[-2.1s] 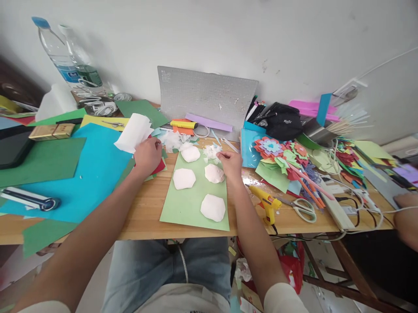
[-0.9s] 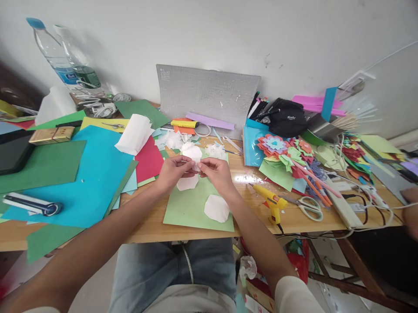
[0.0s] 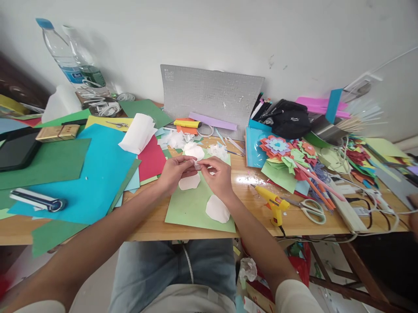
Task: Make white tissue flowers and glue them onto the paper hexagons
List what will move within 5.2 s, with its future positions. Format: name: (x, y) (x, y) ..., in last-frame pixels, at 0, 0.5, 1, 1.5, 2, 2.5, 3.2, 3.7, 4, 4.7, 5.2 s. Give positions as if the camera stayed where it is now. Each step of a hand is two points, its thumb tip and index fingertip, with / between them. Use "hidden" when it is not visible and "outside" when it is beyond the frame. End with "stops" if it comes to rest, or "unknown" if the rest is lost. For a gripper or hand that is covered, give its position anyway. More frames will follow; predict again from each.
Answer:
left hand: (197, 160)/(196, 161) (198, 161)/(195, 158) (199, 164)/(195, 159) (198, 165)/(197, 162) (200, 163)/(197, 163) (199, 160)/(198, 165) (201, 164)/(199, 168) stops

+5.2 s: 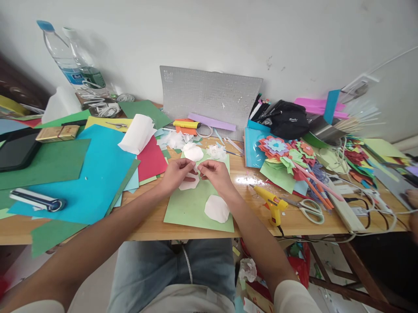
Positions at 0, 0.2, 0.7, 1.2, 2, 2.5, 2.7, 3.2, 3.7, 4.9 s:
yellow hot glue gun: (272, 200) (272, 200) (272, 200) (272, 200) (272, 200) (270, 200) (272, 201) (246, 171) (211, 156) (202, 161)
light green sheet with white paper hexagons: (200, 191) (200, 191) (200, 191) (200, 191) (200, 191) (200, 191) (205, 189) (216, 188) stops
small white tissue piece: (197, 168) (199, 167) (196, 163) (194, 162) (190, 158) hidden hidden hidden (187, 157) (182, 156)
left hand: (199, 162)/(196, 169) (200, 164)/(197, 168) (197, 160)/(194, 167) (195, 158)/(193, 169) (191, 160)/(189, 163) (193, 169)/(192, 171) (192, 173)/(192, 174) (201, 176)/(199, 179) (187, 160)/(187, 164) (181, 157)/(180, 161)
right hand: (197, 166)/(199, 170) (199, 164)/(200, 168) (203, 163)/(199, 167) (202, 166)/(198, 166) (215, 221)/(209, 217) (272, 215)/(280, 209) (264, 206)/(268, 203) (239, 179)/(236, 180) (207, 163)/(209, 169) (201, 168)/(206, 173)

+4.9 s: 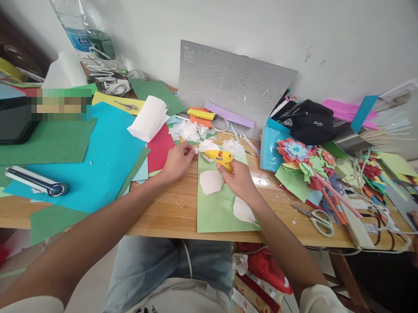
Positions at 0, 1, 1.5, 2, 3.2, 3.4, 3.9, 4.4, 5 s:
yellow hot glue gun: (219, 157) (282, 189) (285, 192) stops
thin blue paintbrush: (250, 149) (250, 149) (250, 149) (244, 144) (224, 149) (222, 150) stops
small white tissue piece: (197, 150) (204, 146) (203, 146) (202, 148) stops
right hand: (218, 165)/(221, 171) (275, 193)/(277, 194) (288, 163)/(286, 160) (253, 148)/(251, 147) (226, 147)/(220, 151) (223, 150)/(218, 153) (221, 152)/(215, 154) (219, 152)/(214, 154) (223, 152)/(218, 155)

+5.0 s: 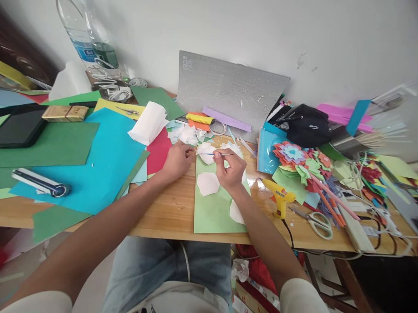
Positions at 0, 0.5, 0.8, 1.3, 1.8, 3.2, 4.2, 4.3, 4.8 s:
thin blue paintbrush: (216, 154) (221, 154) (220, 153) (222, 156) (216, 155) (232, 151) (229, 151) stops
small white tissue piece: (198, 150) (199, 151) (199, 151) (199, 152) (199, 150) (203, 148) stops
left hand: (192, 154)/(194, 154) (193, 154)/(194, 155) (192, 152)/(194, 151) (196, 153)/(197, 153) (195, 154)/(197, 152) (196, 153)/(201, 150) (201, 154)/(205, 148) stops
right hand: (219, 155)/(214, 158) (221, 154)/(216, 158) (220, 154)/(216, 157) (223, 155)/(218, 159) (217, 157)/(213, 158) (229, 150)/(224, 153) stops

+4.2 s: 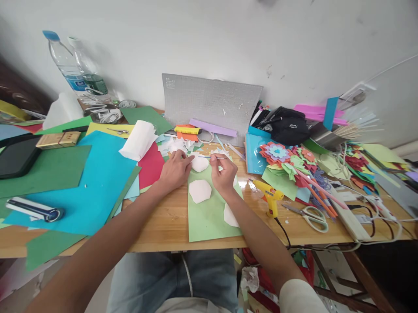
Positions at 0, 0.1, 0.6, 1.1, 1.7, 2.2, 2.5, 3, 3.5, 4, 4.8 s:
thin blue paintbrush: (215, 157) (213, 157) (213, 156) (218, 156) (214, 158) (213, 158) (224, 155) (217, 202) stops
small white tissue piece: hidden hidden hidden hidden hidden hidden hidden hidden hidden (189, 159) (206, 167)
left hand: (191, 164)/(194, 157) (191, 163)/(194, 157) (190, 164)/(194, 157) (190, 164)/(193, 157) (190, 164)/(193, 157) (190, 163)/(194, 157) (186, 160)/(191, 154) (166, 151)/(168, 149) (186, 154)/(186, 156) (187, 163)/(189, 164) (208, 170)/(206, 167)
right hand: (214, 157)/(210, 159) (213, 158)/(208, 159) (214, 156)/(209, 157) (215, 157)/(211, 157) (214, 158)/(209, 159) (214, 159)/(209, 160) (222, 154)/(217, 153) (222, 209)/(212, 203) (228, 200)/(220, 196) (218, 166)/(217, 164) (207, 168)/(208, 169)

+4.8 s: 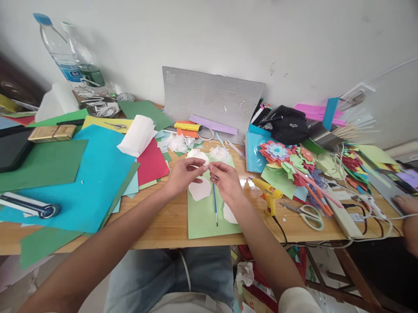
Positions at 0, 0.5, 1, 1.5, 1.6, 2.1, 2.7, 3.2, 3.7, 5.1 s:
yellow hot glue gun: (268, 191) (268, 191) (268, 191) (274, 188) (261, 180) (210, 163) (207, 164) (207, 162) (208, 163) (271, 189)
small white tissue piece: (206, 164) (187, 156) stops
left hand: (210, 168)/(206, 165) (187, 158)/(184, 160) (187, 160)/(187, 161) stops
right hand: (208, 166)/(209, 166) (282, 213)/(283, 210) (259, 198)/(265, 197) (264, 193)/(265, 188) (253, 188)/(253, 183) (210, 172)/(211, 172) (208, 171)/(209, 170) (208, 171)/(210, 171) (209, 171)/(210, 170) (265, 192)/(266, 195)

